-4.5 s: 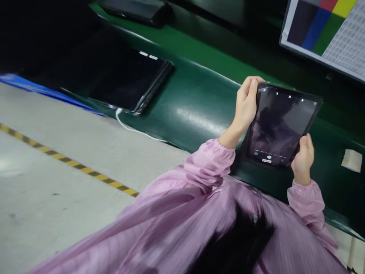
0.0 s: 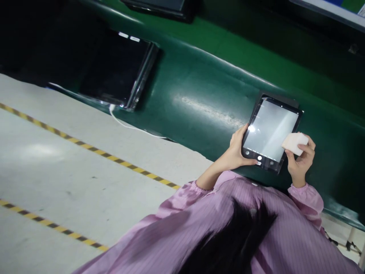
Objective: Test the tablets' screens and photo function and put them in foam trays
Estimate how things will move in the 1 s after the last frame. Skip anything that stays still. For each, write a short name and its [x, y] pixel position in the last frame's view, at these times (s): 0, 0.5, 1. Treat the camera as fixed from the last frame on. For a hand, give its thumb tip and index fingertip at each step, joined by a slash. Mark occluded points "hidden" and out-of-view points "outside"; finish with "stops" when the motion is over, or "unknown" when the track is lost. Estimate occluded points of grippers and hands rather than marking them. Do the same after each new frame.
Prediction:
black tablet in a case: [272, 132] [267, 133] [304, 97]
white sponge block: [295, 143] [337, 156] [338, 155]
left hand: [258, 161]/[249, 123] [258, 162]/[250, 129] [290, 117]/[286, 88]
right hand: [285, 150]/[296, 148] [334, 150]/[342, 141] [341, 150]/[339, 144]

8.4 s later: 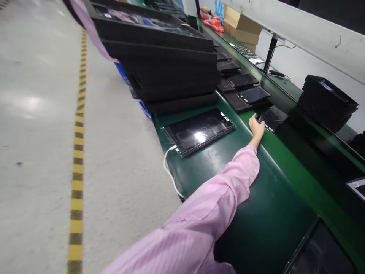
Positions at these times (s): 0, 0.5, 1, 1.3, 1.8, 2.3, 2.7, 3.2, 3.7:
black tablet in a case: [322, 255] [320, 265] outside outside [318, 273] outside outside outside outside
film-wrapped tablet: [273, 118] [274, 119] [279, 124] [281, 152] [244, 216] [258, 223] [254, 215] [252, 217] [257, 228]
left hand: [263, 122]/[257, 115] [273, 125]/[258, 118] [274, 130]/[271, 124] [266, 166]/[263, 157] [225, 255]/[227, 225] [276, 210]/[280, 188] [278, 204]/[286, 181] [283, 211]/[290, 185] outside/[295, 251]

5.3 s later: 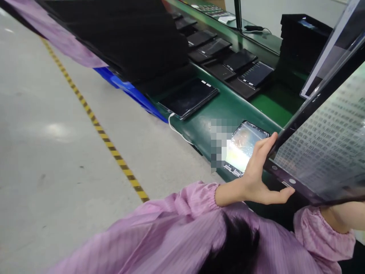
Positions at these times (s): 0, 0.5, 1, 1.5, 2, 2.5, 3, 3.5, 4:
black tablet in a case: [325, 133] [304, 166] [304, 181] [299, 181] [299, 179] [310, 181] [312, 181] [307, 182] [307, 182]
white sponge block: [359, 226] [359, 226] [359, 226] [359, 226] outside [348, 201] [339, 199] [328, 189] [253, 148]
left hand: [295, 193]/[275, 135] [297, 209]/[274, 140] [247, 164]/[247, 141] [243, 163]/[236, 139] [279, 190]/[279, 162] [297, 203]/[293, 164] [300, 205]/[294, 165] [238, 157]/[231, 134] [234, 162]/[227, 139]

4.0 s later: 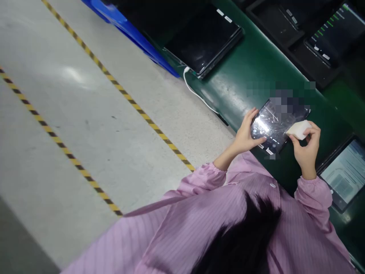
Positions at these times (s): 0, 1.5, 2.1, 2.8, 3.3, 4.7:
black tablet in a case: [345, 171] [345, 171] [333, 172] outside outside hidden
film-wrapped tablet: [279, 122] [274, 123] [273, 125] [286, 140] [291, 142] outside
white sponge block: [299, 129] outside stops
black foam tray: [305, 37] [305, 37] [305, 37] [305, 37] [305, 37] [348, 89]
black tablet with two white labels: [299, 11] [299, 11] [299, 11] [299, 11] [299, 11] [344, 52]
black tablet with two white labels: [334, 34] [334, 34] [334, 34] [334, 34] [334, 34] outside
left hand: [268, 139]/[259, 109] [261, 142]/[252, 107] [267, 137]/[259, 105] [280, 126]/[275, 128] [289, 127]/[284, 125] [355, 96]/[355, 84]
right hand: [291, 135]/[303, 134] [343, 194]/outside [350, 188]/[345, 190] unknown

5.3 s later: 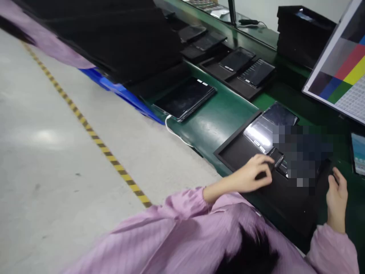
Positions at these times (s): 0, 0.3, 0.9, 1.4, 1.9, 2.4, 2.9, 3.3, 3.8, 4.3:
black foam tray: [277, 166] [282, 162] [287, 160] [269, 177] stops
black tablet with two white labels: [270, 127] [269, 129] [264, 130] [260, 129] [257, 142] [261, 142] [258, 148] [258, 148] [260, 147] [256, 152]
black tablet with two white labels: [302, 155] [302, 156] [299, 159] [299, 159] [299, 170] [301, 168] [302, 169] [302, 171] [303, 167] [302, 173]
left hand: [272, 180]/[268, 182] [293, 129]/[295, 121] [292, 126]/[300, 111] [269, 100]/[268, 109] [259, 113]/[258, 125] [250, 122]/[253, 117] [250, 133]/[252, 126] [243, 168]/[244, 133] [246, 173]/[244, 135] [248, 155]/[242, 127]
right hand: [330, 175]/[333, 168] [328, 156]/[329, 152] [327, 158]/[326, 152] [322, 159]/[325, 152] [322, 169]/[326, 161] [312, 178]/[326, 168] [302, 183]/[327, 170] [294, 191]/[326, 173] [289, 194]/[322, 172] [304, 183]/[329, 175]

